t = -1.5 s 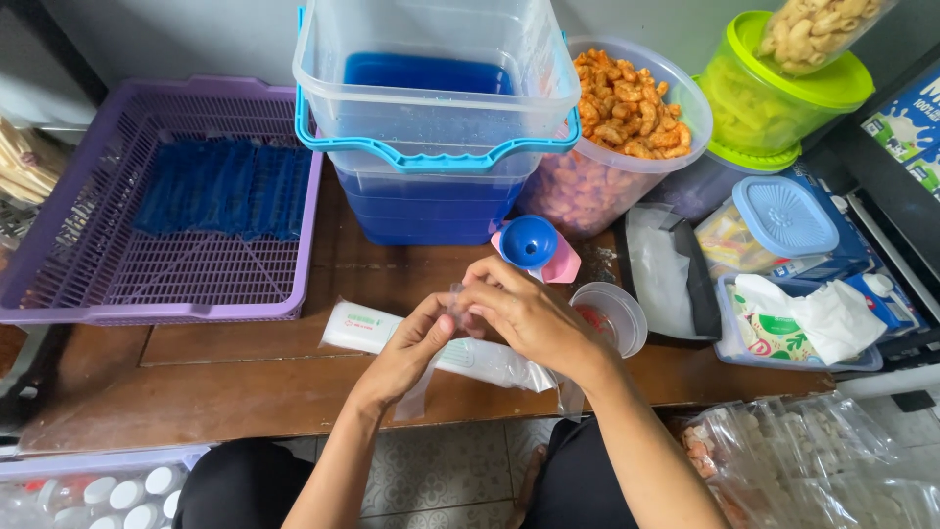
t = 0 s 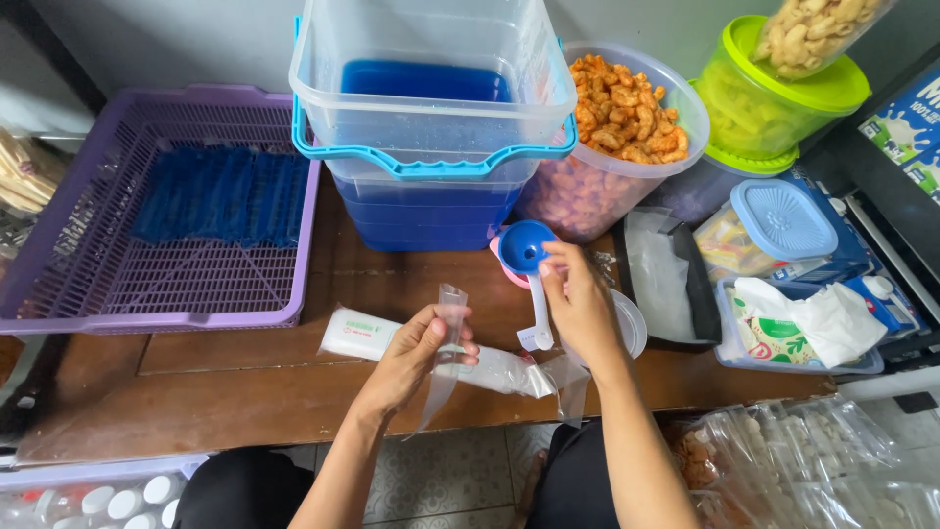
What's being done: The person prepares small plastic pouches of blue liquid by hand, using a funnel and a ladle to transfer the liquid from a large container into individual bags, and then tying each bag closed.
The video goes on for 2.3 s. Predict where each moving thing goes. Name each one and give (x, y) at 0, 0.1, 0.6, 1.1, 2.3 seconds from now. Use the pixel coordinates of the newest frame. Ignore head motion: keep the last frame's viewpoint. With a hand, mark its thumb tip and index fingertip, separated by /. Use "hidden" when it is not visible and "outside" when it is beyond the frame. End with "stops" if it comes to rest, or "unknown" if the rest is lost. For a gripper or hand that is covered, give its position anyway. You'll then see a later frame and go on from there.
small clear plastic pouch: (446, 341) (444, 336) (427, 285) (446, 294) (457, 304)
blue plastic funnel: (527, 247) (527, 247) (526, 246) (541, 241) (488, 242)
left hand: (441, 317)/(470, 310) (439, 314)/(465, 302) (423, 272)/(437, 251) (449, 283)/(458, 271) (466, 301)/(473, 297)
right hand: (542, 270)/(540, 246) (546, 282)/(553, 262) (543, 280)/(538, 260) (553, 266)/(555, 253) (522, 277)/(520, 263)

